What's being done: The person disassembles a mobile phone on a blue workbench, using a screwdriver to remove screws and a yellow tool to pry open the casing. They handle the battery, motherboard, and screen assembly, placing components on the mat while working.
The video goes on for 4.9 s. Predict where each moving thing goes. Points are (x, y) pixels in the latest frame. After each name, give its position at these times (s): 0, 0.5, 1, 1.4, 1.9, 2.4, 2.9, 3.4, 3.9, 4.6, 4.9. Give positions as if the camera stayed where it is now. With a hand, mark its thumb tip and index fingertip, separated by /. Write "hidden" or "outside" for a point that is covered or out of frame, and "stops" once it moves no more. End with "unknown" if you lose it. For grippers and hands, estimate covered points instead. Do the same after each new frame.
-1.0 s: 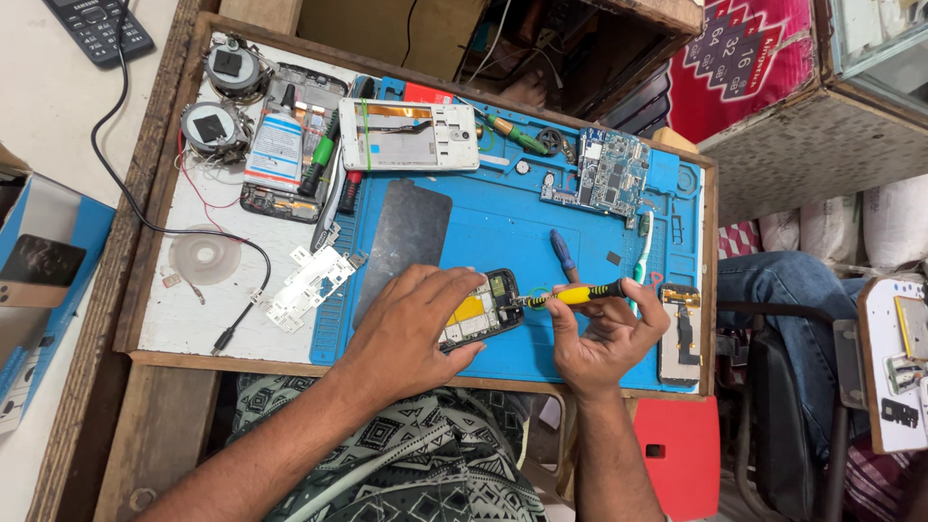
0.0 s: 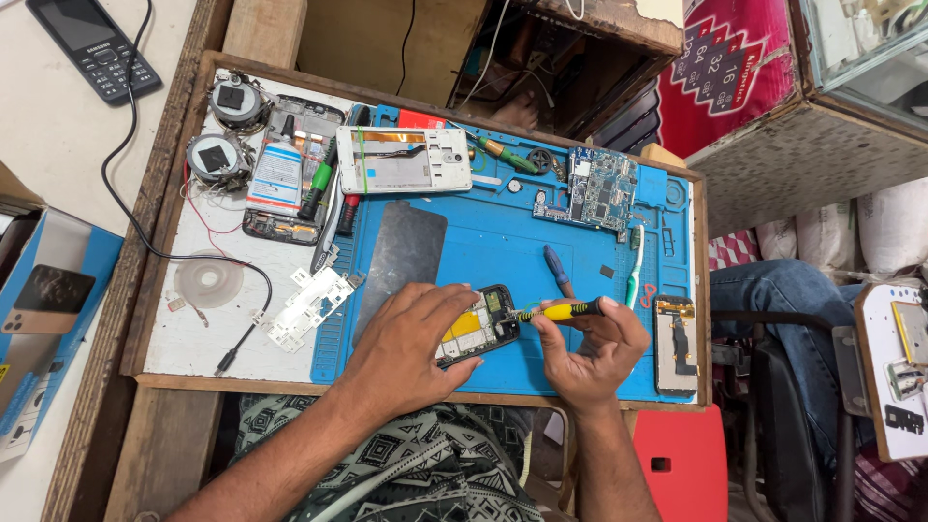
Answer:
yellow and black screwdriver: (558, 312) (559, 313) (558, 316) (550, 323) (539, 320) (542, 316) stops
left hand: (472, 368)/(473, 296) (474, 366)/(474, 299) (474, 368)/(472, 304) (474, 368)/(472, 304) (459, 373)/(479, 294) (455, 374)/(477, 295) (456, 373)/(478, 293) (456, 373)/(475, 296) (460, 371)/(480, 283) (433, 320)/(462, 264) (431, 320)/(461, 270)
right hand: (540, 318)/(600, 302) (540, 321)/(602, 305) (541, 322)/(601, 309) (532, 328)/(595, 317) (527, 334)/(565, 316) (531, 324)/(577, 297) (520, 349)/(579, 324) (511, 340)/(578, 315) (524, 326)/(593, 307) (529, 327)/(580, 309) (525, 322)/(587, 305)

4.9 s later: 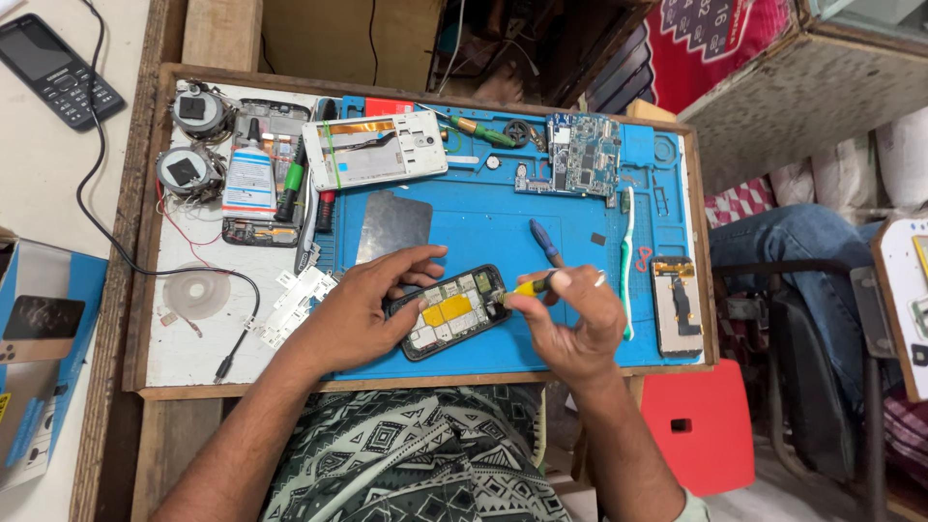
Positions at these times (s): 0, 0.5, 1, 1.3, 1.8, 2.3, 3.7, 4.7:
left hand: (412, 306)/(437, 252) (409, 301)/(436, 255) (413, 299)/(437, 258) (412, 298)/(436, 259) (411, 300)/(441, 270) (412, 301)/(444, 282) stops
right hand: (505, 297)/(562, 273) (504, 311)/(549, 284) (502, 299)/(559, 271) (498, 298)/(553, 275) (499, 299)/(552, 270) (490, 302)/(547, 267) (505, 305)/(542, 290) (501, 303)/(546, 280)

